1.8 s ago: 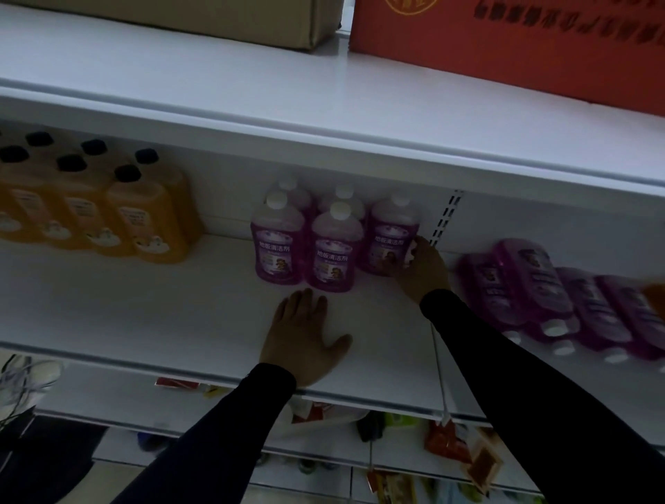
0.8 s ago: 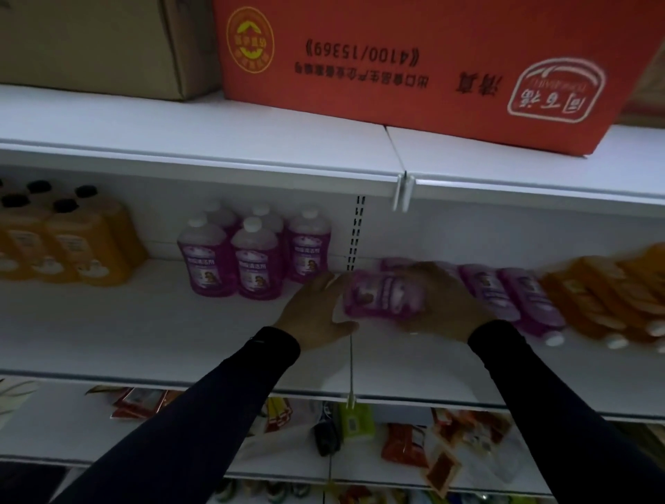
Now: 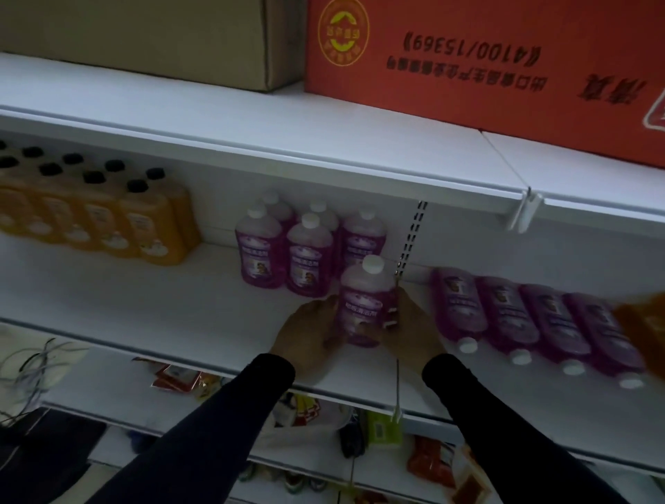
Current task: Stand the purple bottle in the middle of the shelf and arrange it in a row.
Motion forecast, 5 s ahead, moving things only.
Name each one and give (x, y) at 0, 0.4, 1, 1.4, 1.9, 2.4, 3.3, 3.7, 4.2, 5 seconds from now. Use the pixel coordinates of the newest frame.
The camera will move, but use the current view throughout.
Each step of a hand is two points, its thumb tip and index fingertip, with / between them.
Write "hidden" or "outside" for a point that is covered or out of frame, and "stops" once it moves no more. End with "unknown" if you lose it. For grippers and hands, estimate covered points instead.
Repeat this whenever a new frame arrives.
purple bottle with white cap: (366, 301) (360, 270) (358, 265) stops
purple bottle with white cap: (458, 306) (458, 306) (458, 306) (451, 293) (435, 328) (460, 331) (416, 299) (413, 261) (409, 256) (418, 252)
left hand: (347, 329)/(340, 293) (317, 331)/(297, 298) (318, 331)/(297, 299) (317, 330)/(298, 299) (392, 338)/(382, 309) (421, 337)/(414, 283) (366, 344)/(341, 306) (362, 346)/(338, 306) (361, 347)/(338, 307) (418, 346)/(400, 308)
right hand: (355, 327)/(374, 291) (356, 292)/(374, 265) (353, 284)/(371, 259) (427, 302)/(463, 287) (433, 349)/(455, 315) (452, 344)/(462, 293) (405, 313)/(428, 283) (402, 274)/(426, 254) (402, 272)/(426, 258) (492, 345)/(496, 330)

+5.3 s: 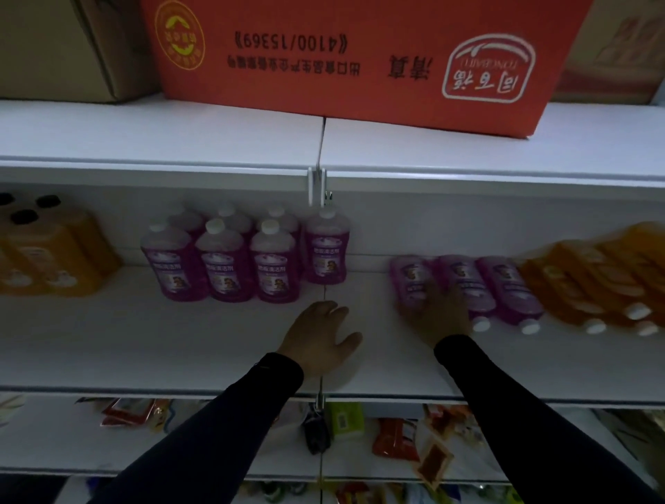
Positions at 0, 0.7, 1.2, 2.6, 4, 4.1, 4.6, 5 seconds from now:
purple bottle with white cap: (414, 283) (382, 323) (339, 300) (323, 264) stops
purple bottle with white cap: (465, 289) (465, 289) (465, 289) (465, 289) (436, 312) (437, 324) (440, 303) (407, 300)
left hand: (359, 331)/(344, 301) (368, 330)/(365, 282) (344, 324)/(327, 293) (286, 340)/(265, 308) (431, 315)/(414, 286) (430, 319)/(410, 284) (435, 332)/(413, 298) (408, 326)/(390, 293)
right hand: (398, 304)/(430, 282) (383, 352)/(387, 310) (326, 306)/(344, 262) (323, 286)/(350, 265) (447, 342)/(444, 295) (447, 342)/(440, 298) (448, 315)/(441, 253) (402, 322)/(417, 271)

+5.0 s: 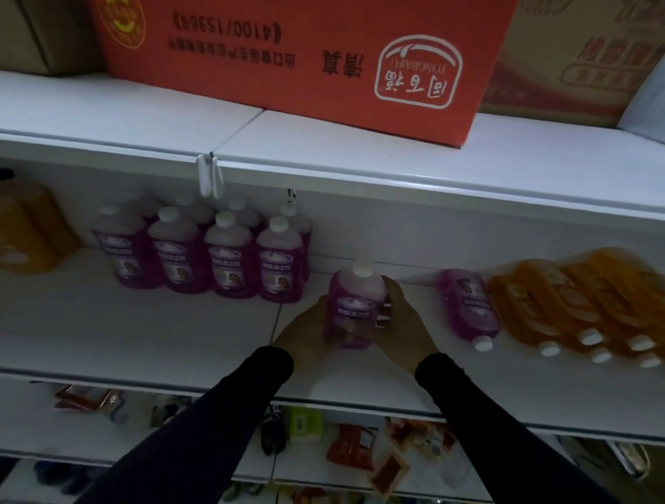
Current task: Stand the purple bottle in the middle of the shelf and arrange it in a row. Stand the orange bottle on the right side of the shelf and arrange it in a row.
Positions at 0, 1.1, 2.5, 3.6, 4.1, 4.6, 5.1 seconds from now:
purple bottle with white cap: (355, 306) (335, 251) (338, 234) stops
purple bottle with white cap: (470, 307) (470, 307) (405, 347) (342, 291) (332, 268) stops
left hand: (355, 332)/(344, 297) (298, 331)/(273, 301) (399, 351)/(391, 300) (294, 343)/(270, 310) (293, 342)/(271, 309) (319, 337)/(312, 306) (458, 333)/(447, 300)
right hand: (343, 327)/(367, 277) (325, 269)/(347, 254) (411, 370)/(412, 321) (327, 318)/(351, 284) (321, 293)/(344, 265) (371, 306)/(401, 278) (552, 323)/(592, 308)

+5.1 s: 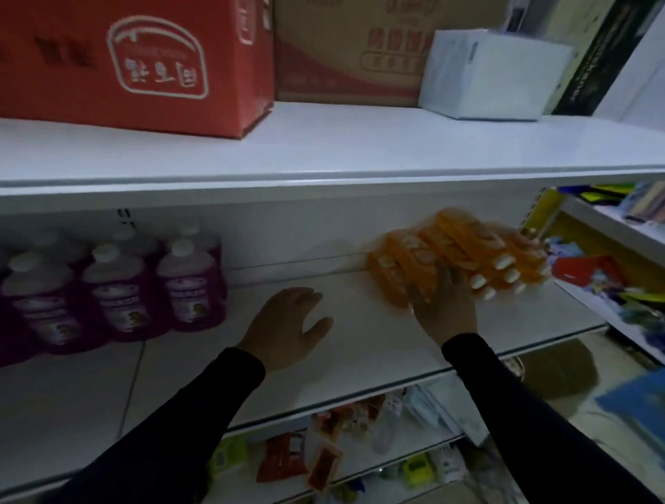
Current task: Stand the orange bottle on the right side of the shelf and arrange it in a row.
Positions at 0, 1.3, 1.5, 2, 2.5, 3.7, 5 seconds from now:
orange bottle with white cap: (415, 260) (396, 266) (370, 297) (306, 297) (302, 290) (286, 240) (286, 240)
orange bottle with white cap: (389, 277) (389, 277) (389, 277) (389, 277) (389, 277) (391, 269) (321, 312)
left hand: (330, 318)/(320, 288) (372, 300)/(358, 258) (357, 329)/(347, 286) (323, 326)/(291, 308) (288, 341)/(257, 313) (285, 346)/(256, 319) (331, 332)/(310, 305)
right hand: (409, 285)/(437, 263) (403, 289)/(398, 256) (385, 316)/(364, 270) (304, 309)/(303, 262) (302, 313)/(312, 254) (373, 282)/(393, 262) (317, 314)/(321, 251)

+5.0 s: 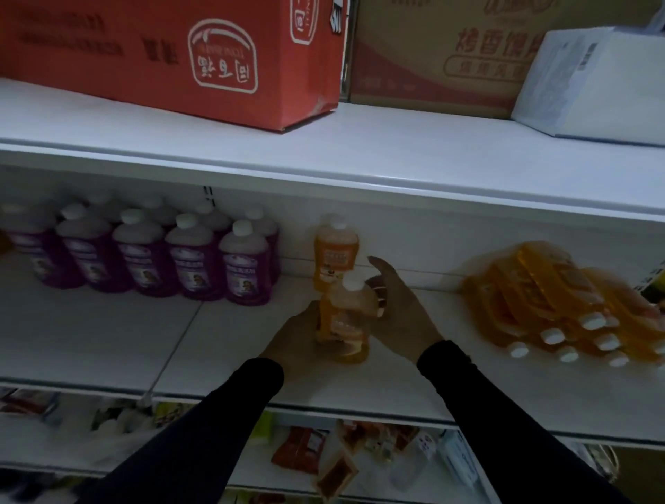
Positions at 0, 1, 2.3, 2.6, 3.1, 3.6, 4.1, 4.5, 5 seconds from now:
orange bottle with white cap: (346, 318) (330, 279) (332, 274) stops
orange bottle with white cap: (560, 283) (560, 283) hidden hidden (434, 325) (392, 311) (389, 287) (385, 261) (383, 258)
left hand: (353, 341)/(342, 309) (299, 353)/(283, 315) (468, 325)/(455, 296) (477, 321)/(463, 286) (438, 354)/(423, 313) (355, 344)/(334, 311) (352, 355)/(318, 315) stops
right hand: (340, 319)/(361, 257) (327, 296)/(356, 255) unknown

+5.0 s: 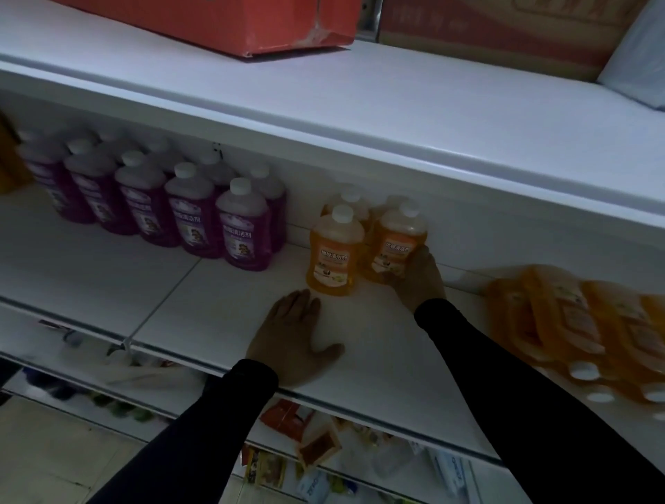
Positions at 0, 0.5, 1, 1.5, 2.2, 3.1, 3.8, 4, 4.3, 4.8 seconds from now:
orange bottle with white cap: (396, 243) (407, 234) stops
orange bottle with white cap: (563, 318) (563, 318) (558, 308) (551, 313) (427, 315) (393, 275) (390, 265) stops
orange bottle with white cap: (514, 322) (514, 322) (514, 322) (514, 322) (514, 322) (514, 322) (514, 322) (514, 322) (519, 313) (504, 356)
left hand: (342, 342)/(316, 291) (340, 340)/(316, 294) (426, 338)/(424, 303) (482, 334)/(478, 307) (448, 351)/(416, 320) (342, 334)/(309, 292) (342, 334)/(310, 293) (340, 334)/(312, 294) (395, 346)/(382, 307) (472, 374)/(480, 315)
right hand: (382, 276)/(412, 255) (396, 283)/(413, 268) (534, 328)/(585, 311) (537, 344)/(582, 312) (448, 324)/(459, 265) (385, 296)/(420, 253) (376, 290)/(404, 259) (410, 292)/(439, 273) (495, 325)/(533, 311) (485, 392)/(499, 338)

